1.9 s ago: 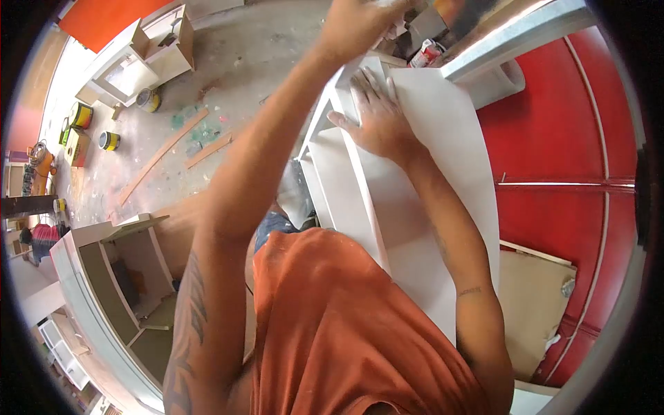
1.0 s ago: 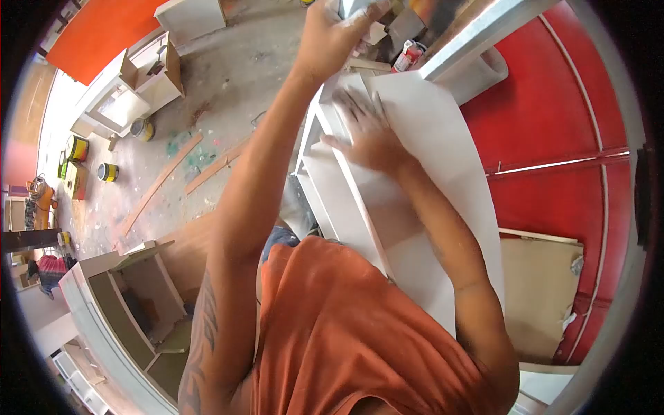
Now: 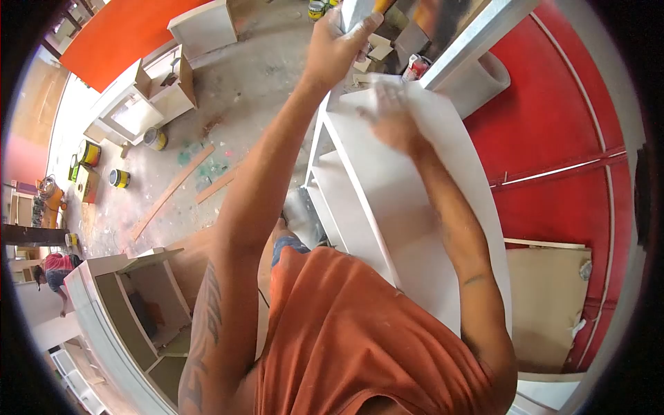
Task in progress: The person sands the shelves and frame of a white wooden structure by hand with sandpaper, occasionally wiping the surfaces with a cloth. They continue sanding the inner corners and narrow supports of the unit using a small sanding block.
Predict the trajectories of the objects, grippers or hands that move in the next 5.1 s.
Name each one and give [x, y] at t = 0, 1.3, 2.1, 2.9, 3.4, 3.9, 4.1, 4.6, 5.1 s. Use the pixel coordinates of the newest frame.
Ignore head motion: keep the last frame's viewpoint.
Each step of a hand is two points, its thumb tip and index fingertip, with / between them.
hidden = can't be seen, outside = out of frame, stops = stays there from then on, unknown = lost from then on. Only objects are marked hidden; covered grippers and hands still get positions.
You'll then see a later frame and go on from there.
white sandpaper sheet: [387, 89] [406, 85] [391, 87] [390, 90] [359, 97] [405, 83] [356, 105] [388, 87] [361, 88]
right hand: [357, 119]/[371, 87] [376, 113]/[389, 85] [360, 118]/[376, 91] [359, 120]/[375, 92] [349, 134]/[355, 101] [376, 119]/[389, 91] [349, 143]/[355, 107] [373, 109]/[377, 84] [382, 101]/[358, 94]

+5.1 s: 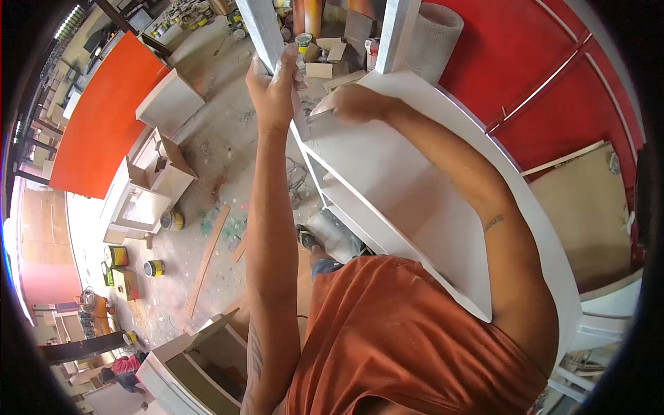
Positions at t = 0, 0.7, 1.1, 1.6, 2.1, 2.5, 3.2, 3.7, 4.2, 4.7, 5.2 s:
white sandpaper sheet: [324, 106] [340, 113] [327, 140] [308, 126] [312, 103] [311, 125] outside outside [296, 86] outside [237, 13]
left hand: [290, 48]/[289, 54] [295, 144]/[287, 139] [292, 259]/[294, 259] [301, 270]/[303, 268] [306, 283]/[309, 280] [306, 279]/[308, 276] [307, 276]/[311, 274] [306, 272]/[310, 268] [299, 259]/[302, 254] [297, 227]/[300, 226] [270, 240]/[273, 236]
right hand: [347, 108]/[324, 112] [336, 96]/[334, 88] [322, 157]/[310, 122] [313, 147]/[304, 119] [318, 138]/[318, 122] [317, 128]/[313, 114] [275, 30]/[276, 12] [281, 26]/[281, 14] [323, 107]/[274, 68] outside [279, 45]/[234, 31]

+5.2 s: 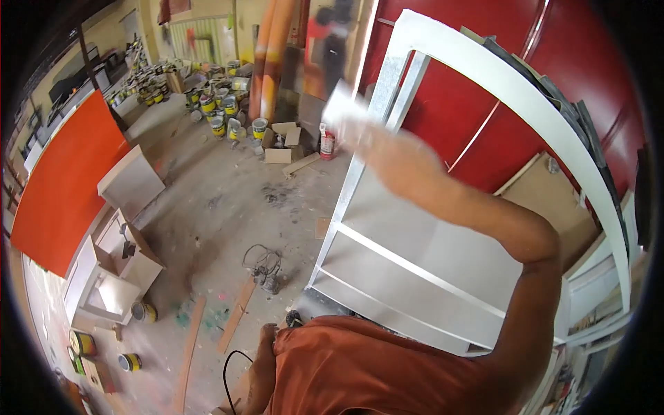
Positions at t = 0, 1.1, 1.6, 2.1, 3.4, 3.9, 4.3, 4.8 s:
white sandpaper sheet: [347, 111] [374, 100] [367, 61] [352, 135] [334, 186] [342, 129] [401, 122] [384, 154]
left hand: [278, 323]/[279, 319] [266, 315]/[267, 313] [274, 318]/[277, 314] [301, 321]/[301, 318] [332, 357]/[332, 352] [332, 361]/[333, 358] [312, 346]/[314, 346] [341, 196]/[339, 185]
right hand: [381, 147]/[346, 127] [396, 131]/[366, 109] [398, 104]/[361, 84] [392, 141]/[358, 129] [357, 204]/[338, 197] [363, 186]/[343, 177] [406, 159]/[383, 145] [373, 158]/[385, 135]

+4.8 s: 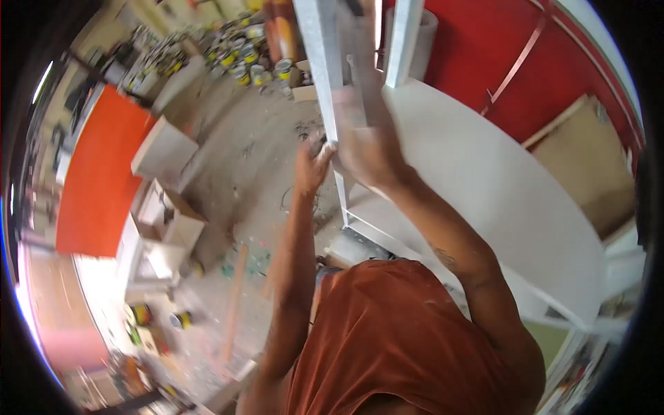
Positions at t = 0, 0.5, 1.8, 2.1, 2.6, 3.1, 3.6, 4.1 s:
white sandpaper sheet: [356, 88] [329, 86] [339, 157] [346, 153] [332, 163] [349, 156] [413, 167] [442, 170]
left hand: [333, 141]/[333, 128] [317, 206]/[323, 195] [277, 264]/[282, 262] [278, 265]/[281, 263] [294, 246]/[299, 245] [314, 214]/[319, 214] [309, 41]/[307, 8] [321, 40]/[306, 13]
right hand: [338, 98]/[355, 62] [300, 77]/[333, 59] [326, 143]/[355, 128] [329, 143]/[359, 133] [321, 151]/[348, 141] [334, 147]/[354, 138] [412, 169]/[428, 164] [445, 179]/[450, 178]

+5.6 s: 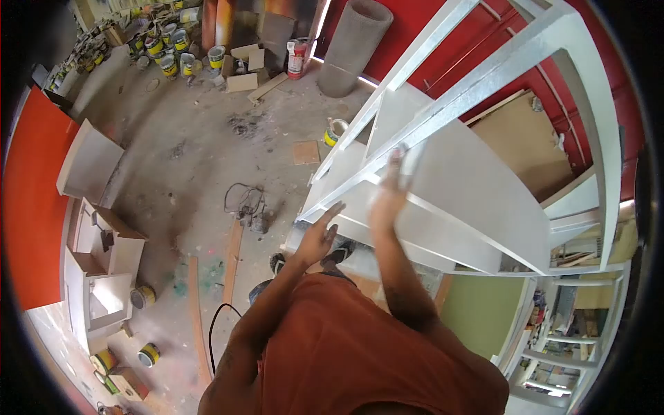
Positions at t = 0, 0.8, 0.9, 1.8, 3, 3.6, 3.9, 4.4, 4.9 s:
white sandpaper sheet: [400, 161] [444, 186] [449, 191] [414, 150] [389, 154] [400, 161] [406, 145] [404, 169] [414, 154]
left hand: [336, 226]/[341, 202] [375, 217]/[390, 190] [382, 204]/[392, 171] [387, 213]/[382, 181] [390, 181]/[413, 162] [387, 192]/[410, 174] [404, 172]/[420, 152] [389, 197]/[410, 173] [415, 183]/[415, 152]
right hand: [376, 164]/[393, 151] [453, 199]/[450, 193] [461, 202]/[458, 194] [431, 157]/[418, 149] [492, 207]/[490, 194] [495, 209]/[495, 198] [496, 209]/[496, 199] [497, 209]/[498, 200] [500, 216]/[501, 206]

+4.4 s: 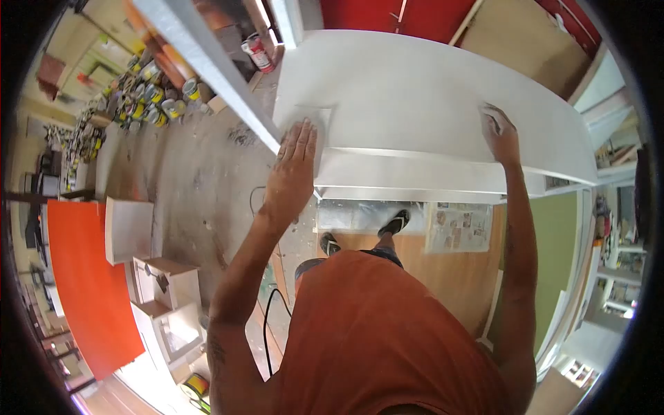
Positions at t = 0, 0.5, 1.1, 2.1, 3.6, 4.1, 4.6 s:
white sandpaper sheet: [310, 128] [323, 104] [299, 79] [349, 50] [521, 133] [540, 143] [477, 96]
left hand: [309, 164]/[320, 128] [340, 134]/[326, 100] [331, 86]/[314, 66] [380, 66]/[365, 47] [496, 104]/[494, 85] [488, 140]/[493, 119] [485, 161]/[484, 135]
right hand: [489, 120]/[486, 107] [497, 128]/[494, 115] [505, 125]/[503, 112] [509, 123]/[508, 113] [531, 125]/[531, 116] [526, 146]/[534, 130] [472, 112]/[470, 87]

